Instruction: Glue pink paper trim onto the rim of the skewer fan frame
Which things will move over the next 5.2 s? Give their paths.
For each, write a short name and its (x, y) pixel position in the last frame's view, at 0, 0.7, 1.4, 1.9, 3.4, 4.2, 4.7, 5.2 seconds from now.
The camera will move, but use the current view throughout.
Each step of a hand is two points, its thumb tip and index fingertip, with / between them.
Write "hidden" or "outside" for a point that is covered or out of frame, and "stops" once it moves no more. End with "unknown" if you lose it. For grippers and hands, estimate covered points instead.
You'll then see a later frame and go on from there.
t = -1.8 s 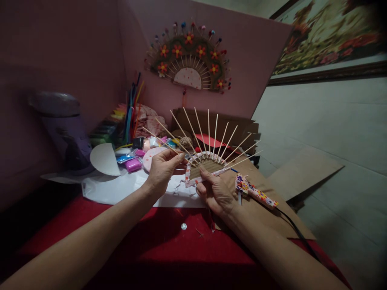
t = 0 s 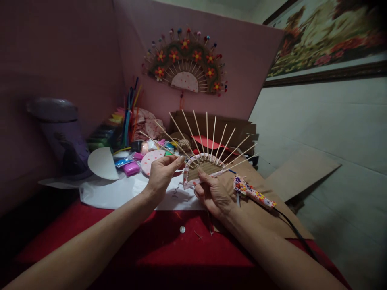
cardboard fan frame with skewers: (203, 162) (203, 163) (203, 159) (189, 150) (193, 156) stops
floral hot glue gun: (251, 193) (251, 193) (251, 193) hidden (202, 171) (204, 177) stops
left hand: (185, 157)/(185, 163) (185, 157)/(185, 162) (195, 168)/(187, 154) (181, 157)/(174, 147) (188, 164)/(183, 151) (187, 170)/(186, 152) stops
right hand: (199, 170)/(204, 179) (200, 170)/(204, 180) (199, 169)/(196, 173) (226, 180)/(219, 171) (207, 183)/(201, 176) (215, 189)/(204, 181) (216, 190)/(205, 182) (215, 189)/(206, 184)

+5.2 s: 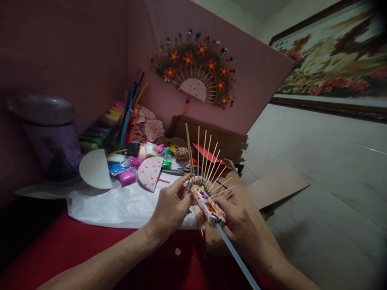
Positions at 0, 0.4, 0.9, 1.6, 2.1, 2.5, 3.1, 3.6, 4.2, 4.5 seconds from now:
cardboard fan frame with skewers: (200, 179) (200, 179) (199, 180) (200, 179) (198, 179) (198, 180) (198, 182) (190, 168) (206, 174) (202, 173)
floral hot glue gun: (209, 205) (208, 204) (212, 199) (212, 194) (213, 188) (214, 191) (224, 177) (249, 201) (245, 211) (245, 211)
left hand: (193, 192)/(192, 174) (193, 193)/(193, 175) (193, 192)/(191, 176) (192, 193)/(190, 176) (191, 192)/(191, 175) (191, 193)/(190, 175) (191, 191)/(187, 174) (186, 175)/(176, 163) (195, 184)/(186, 168) (181, 169)/(180, 168)
right hand: (217, 217)/(209, 211) (216, 217)/(210, 212) (215, 214)/(208, 200) (209, 208)/(206, 207) (208, 205)/(214, 207) (210, 207)/(215, 209) (213, 197)/(219, 204) (247, 207)/(245, 196) (214, 186)/(205, 189) (203, 181)/(204, 189)

